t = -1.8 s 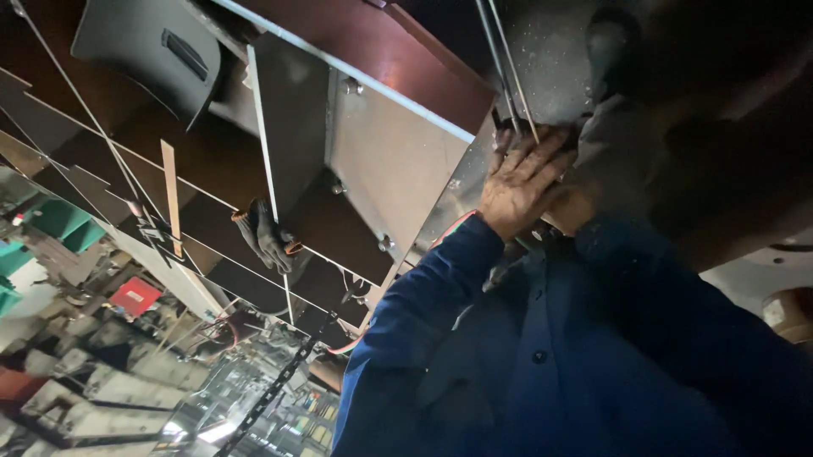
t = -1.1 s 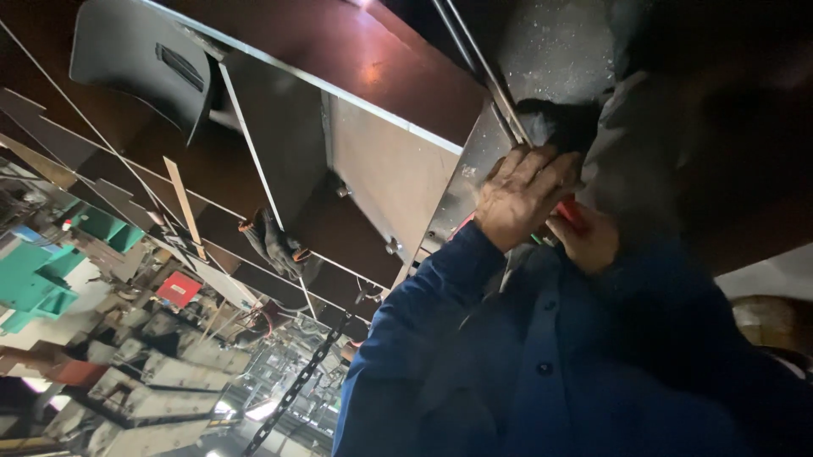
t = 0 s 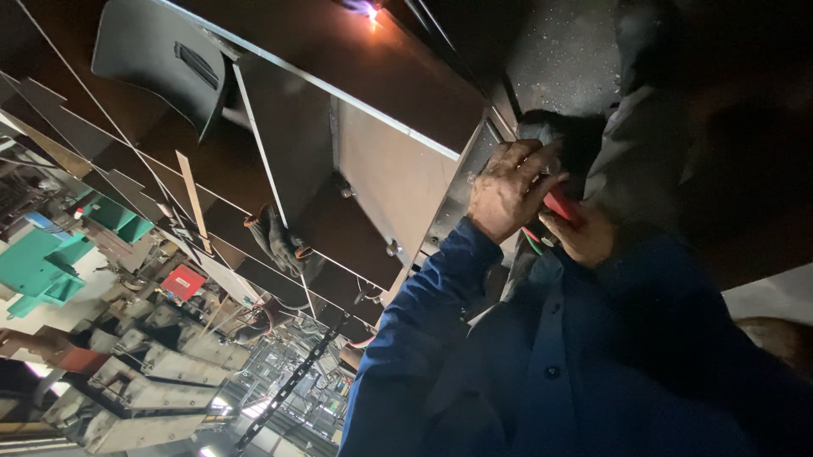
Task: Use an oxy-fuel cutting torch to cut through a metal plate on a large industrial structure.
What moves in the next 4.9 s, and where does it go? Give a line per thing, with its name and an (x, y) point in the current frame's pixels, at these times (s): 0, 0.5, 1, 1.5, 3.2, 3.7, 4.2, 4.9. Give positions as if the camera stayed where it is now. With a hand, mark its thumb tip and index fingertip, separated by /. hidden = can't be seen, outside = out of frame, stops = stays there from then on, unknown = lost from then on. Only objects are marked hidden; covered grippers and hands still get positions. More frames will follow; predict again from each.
left hand: (562, 179)/(555, 145) (552, 188)/(557, 156) (555, 194)/(557, 156) (551, 191)/(556, 164) (548, 189)/(549, 159) (548, 191)/(549, 162) (546, 190)/(549, 163) (546, 192)/(552, 170)
right hand: (547, 227)/(546, 215) (547, 226)/(546, 213) (542, 230)/(542, 217) (556, 224)/(547, 215) (552, 211)/(538, 210) (541, 231)/(539, 219) (545, 234)/(539, 220) (540, 235)/(534, 227)

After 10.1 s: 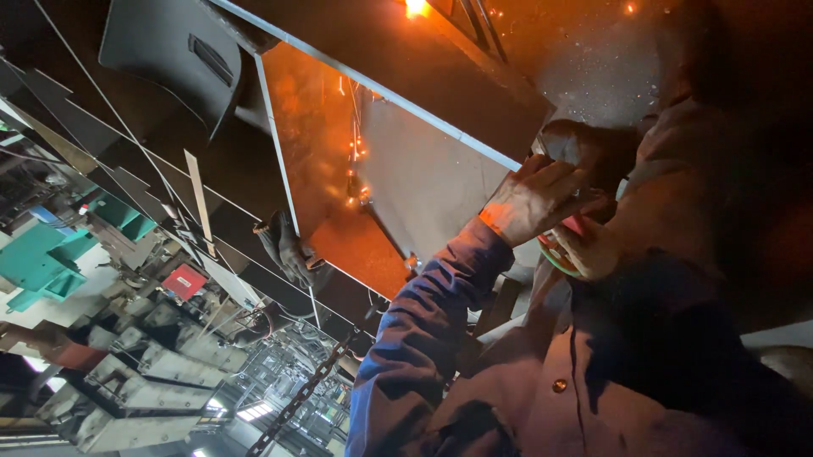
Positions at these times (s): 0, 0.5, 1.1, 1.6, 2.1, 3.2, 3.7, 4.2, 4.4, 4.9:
red-handled oxy-fuel cutting torch: (542, 149) (542, 151) (575, 219) (584, 209) (620, 124) (451, 210) (384, 215) (369, 212) (373, 214) (379, 196)
left hand: (589, 208)/(588, 173) (586, 207)/(584, 176) (580, 203)/(583, 178) (574, 189)/(591, 161) (566, 240)/(585, 220) (446, 255)/(418, 232) (405, 250)/(372, 233) (384, 247)/(346, 233) (386, 250)/(350, 233) (369, 246)/(340, 219)
right hand: (550, 242)/(557, 223) (557, 236)/(565, 216) (560, 222)/(563, 220) (585, 215)/(582, 227) (568, 224)/(569, 224) (513, 281)/(527, 245) (462, 305)/(437, 253) (470, 289)/(436, 245) (470, 288)/(438, 240) (479, 245)/(463, 202)

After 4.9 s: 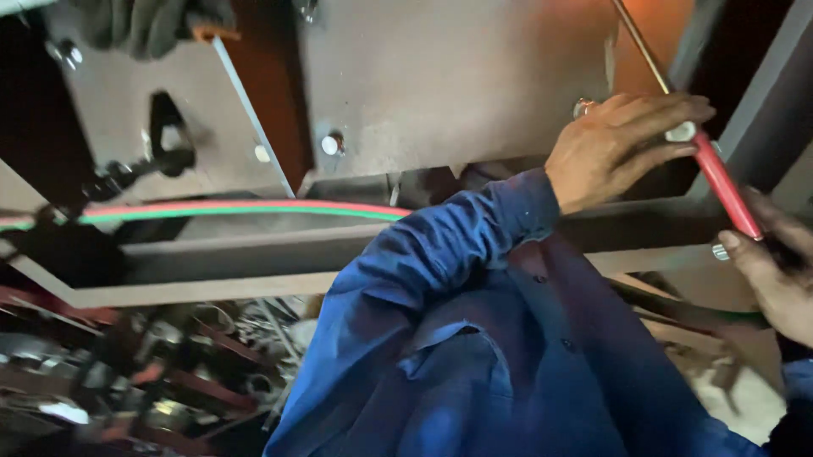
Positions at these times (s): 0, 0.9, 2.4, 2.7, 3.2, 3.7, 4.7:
red-handled oxy-fuel cutting torch: (687, 123) (707, 120) (718, 105) (713, 105) (714, 101) stops
left hand: (679, 156)/(700, 106) (714, 149)/(733, 103) (725, 133)/(742, 85) (722, 133)/(740, 85) (725, 131)/(739, 81) stops
right hand: (728, 233)/(738, 199) (738, 245)/(750, 212) (770, 238)/(781, 202) (767, 238)/(778, 199) (765, 235)/(770, 207) (770, 236)/(775, 202) (778, 236)/(783, 204)

